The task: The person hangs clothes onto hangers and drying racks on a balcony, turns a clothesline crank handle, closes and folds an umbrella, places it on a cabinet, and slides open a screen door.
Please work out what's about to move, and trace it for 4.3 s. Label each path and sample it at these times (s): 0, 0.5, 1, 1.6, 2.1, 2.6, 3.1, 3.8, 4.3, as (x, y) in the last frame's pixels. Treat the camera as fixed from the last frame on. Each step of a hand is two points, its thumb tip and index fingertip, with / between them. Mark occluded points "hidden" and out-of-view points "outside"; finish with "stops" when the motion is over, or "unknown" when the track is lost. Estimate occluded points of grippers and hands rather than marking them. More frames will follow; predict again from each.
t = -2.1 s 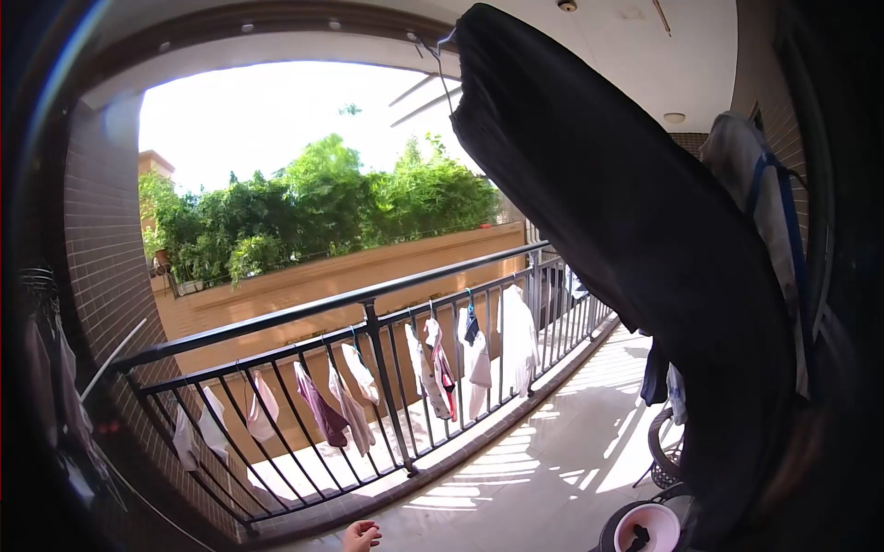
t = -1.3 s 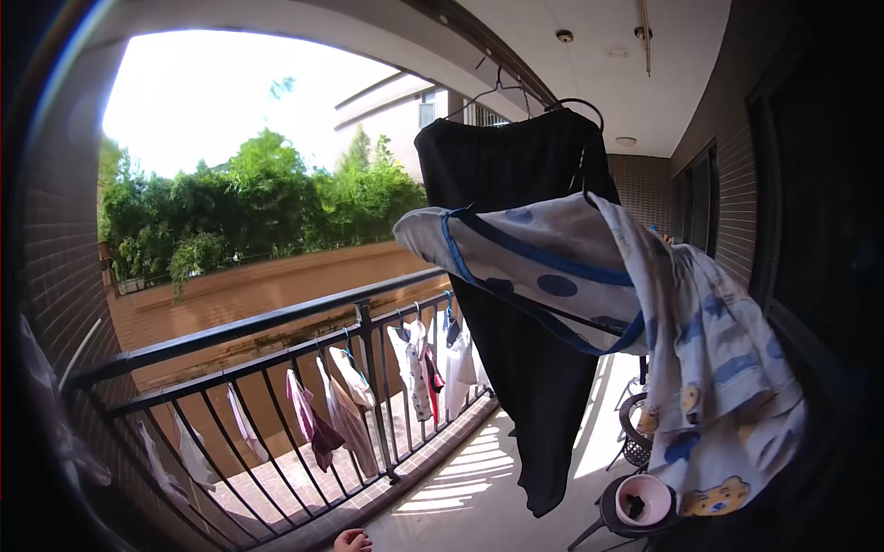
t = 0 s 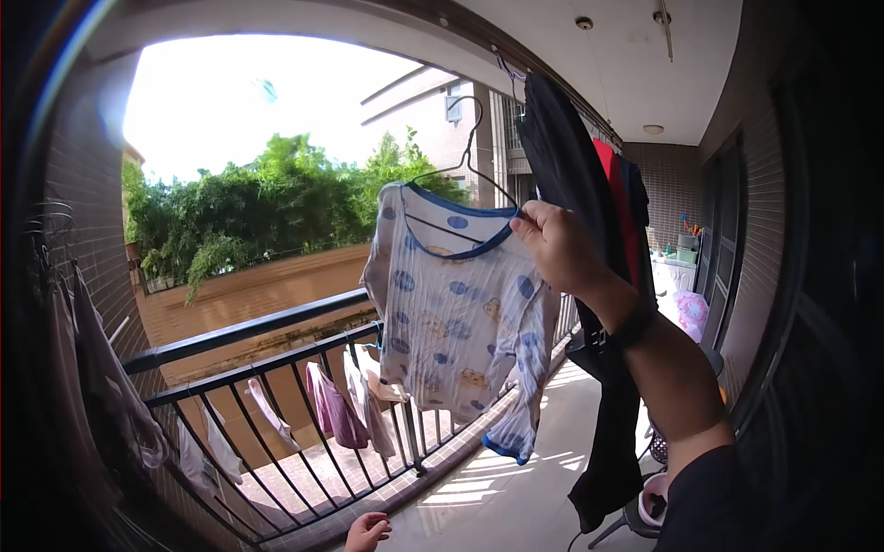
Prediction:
patterned child's shirt on a hanger: (453, 310) (417, 184) (445, 190) (451, 204) stops
left hand: (385, 523)/(386, 516) (347, 547)/(346, 542) outside (387, 537)/(387, 533) outside/(432, 549) outside unknown
right hand: (513, 222)/(522, 225) (469, 76)/(479, 80) (455, 100)/(476, 93) (511, 418)/(513, 411) outside outside outside unknown

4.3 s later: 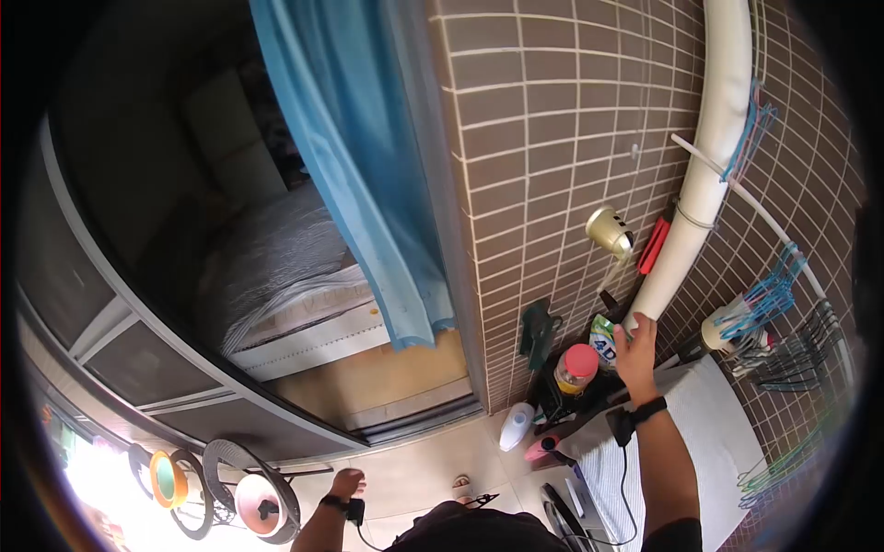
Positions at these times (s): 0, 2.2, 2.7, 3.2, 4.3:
clothesline crank handle: (608, 287) hidden hidden hidden (637, 239)

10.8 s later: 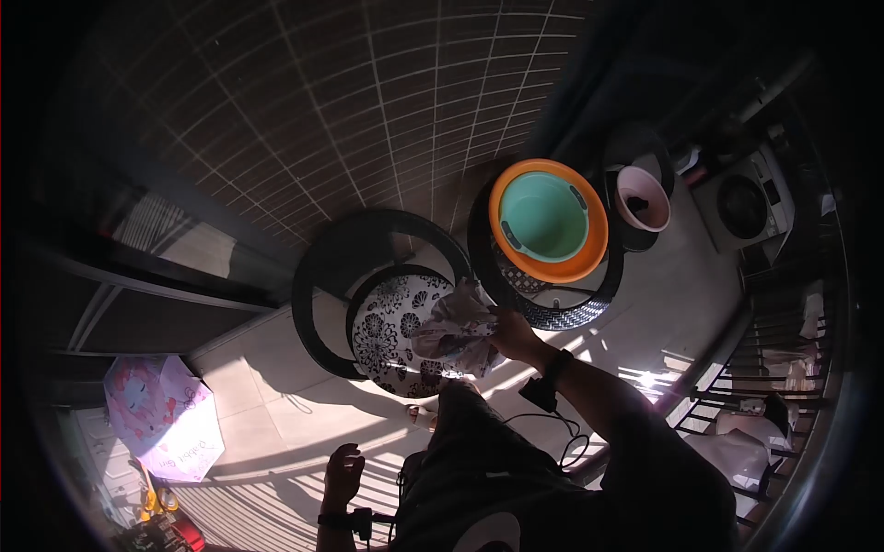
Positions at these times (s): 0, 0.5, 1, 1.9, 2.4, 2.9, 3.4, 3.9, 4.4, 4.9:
crumpled grey cloth: (456, 331) (561, 212) (540, 221) hidden hidden hidden hidden hidden hidden hidden
lilac cartoon umbrella: (163, 417) (163, 417) (163, 417) (163, 417) (163, 417) (163, 417) (159, 417) (164, 412) (150, 438) (145, 497)
left hand: (362, 460)/(355, 448) (327, 425)/(318, 408) (307, 484)/(298, 475) (235, 547)/(236, 543) outside outside (142, 543)/(142, 541) (135, 531)/(136, 529) (119, 510)/(118, 507) (118, 499)/(114, 490)
right hand: (481, 333)/(479, 313) (579, 225)/(584, 213) (484, 325)/(486, 321) (232, 446)/(232, 435) (164, 438)/(165, 432) (136, 479)/(136, 473) (120, 458)/(116, 450) (116, 440)/(116, 438) (103, 466)/(104, 466) unknown

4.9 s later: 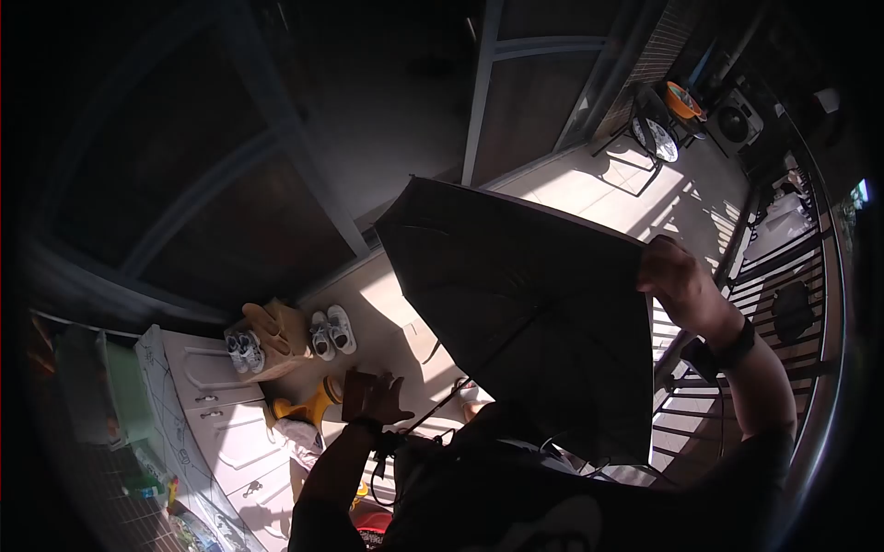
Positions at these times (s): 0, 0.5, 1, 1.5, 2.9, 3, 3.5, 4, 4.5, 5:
lilac cartoon umbrella: (532, 315) (566, 337) (623, 281) (691, 331) (702, 323) (678, 306) (577, 304) (586, 304) (582, 315) (581, 336)
left hand: (409, 409)/(404, 380) (429, 433)/(430, 432) (461, 364)/(455, 365) (510, 418)/(505, 412) (579, 426)/(571, 414) (586, 427)/(583, 399) (555, 399)/(555, 376) (575, 422)/(583, 388) (571, 417)/(583, 389) (576, 431)/(588, 401)
right hand: (643, 293)/(647, 284) (719, 360)/(728, 361) (610, 484)/(624, 484) (690, 377)/(680, 369) (691, 377)/(683, 372) (661, 375)/(651, 370) (582, 389)/(565, 383) (589, 402)/(581, 389) (584, 396)/(576, 384) (716, 391)/(723, 369)

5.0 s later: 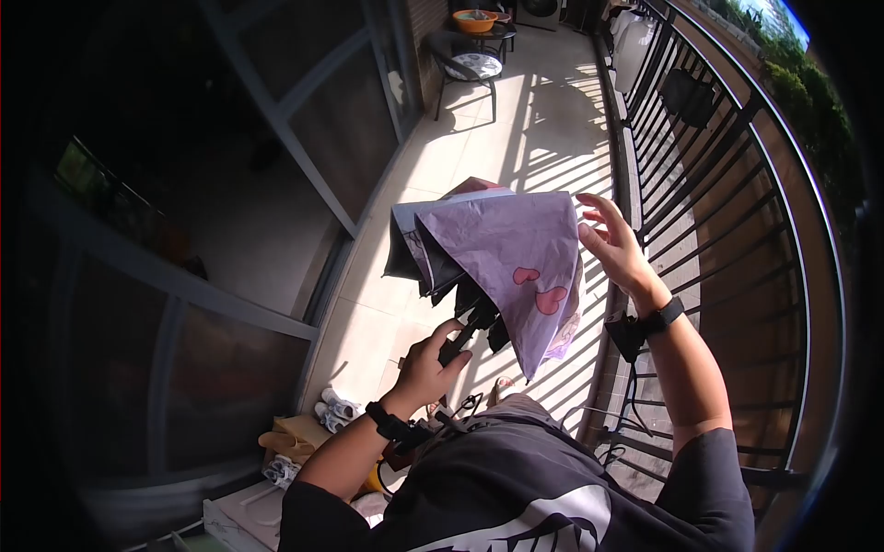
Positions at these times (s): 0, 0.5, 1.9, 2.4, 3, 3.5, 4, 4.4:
lilac cartoon umbrella: (495, 269) (470, 300) (406, 310) (403, 287) (399, 280) (399, 288) (388, 292) (390, 332)
left hand: (469, 355)/(460, 326) (442, 375)/(417, 340) (372, 348)/(386, 356) (367, 338)/(378, 349) (362, 335)/(376, 353) (355, 337)/(370, 360) (370, 343)/(380, 372) (386, 361)/(405, 382)
right hand: (576, 229)/(577, 204) (521, 265)/(511, 262) (438, 312)/(432, 289) (480, 301)/(476, 291) (517, 295)/(501, 303) (550, 319)/(546, 327) (520, 314)/(516, 322) (492, 336)/(479, 336)

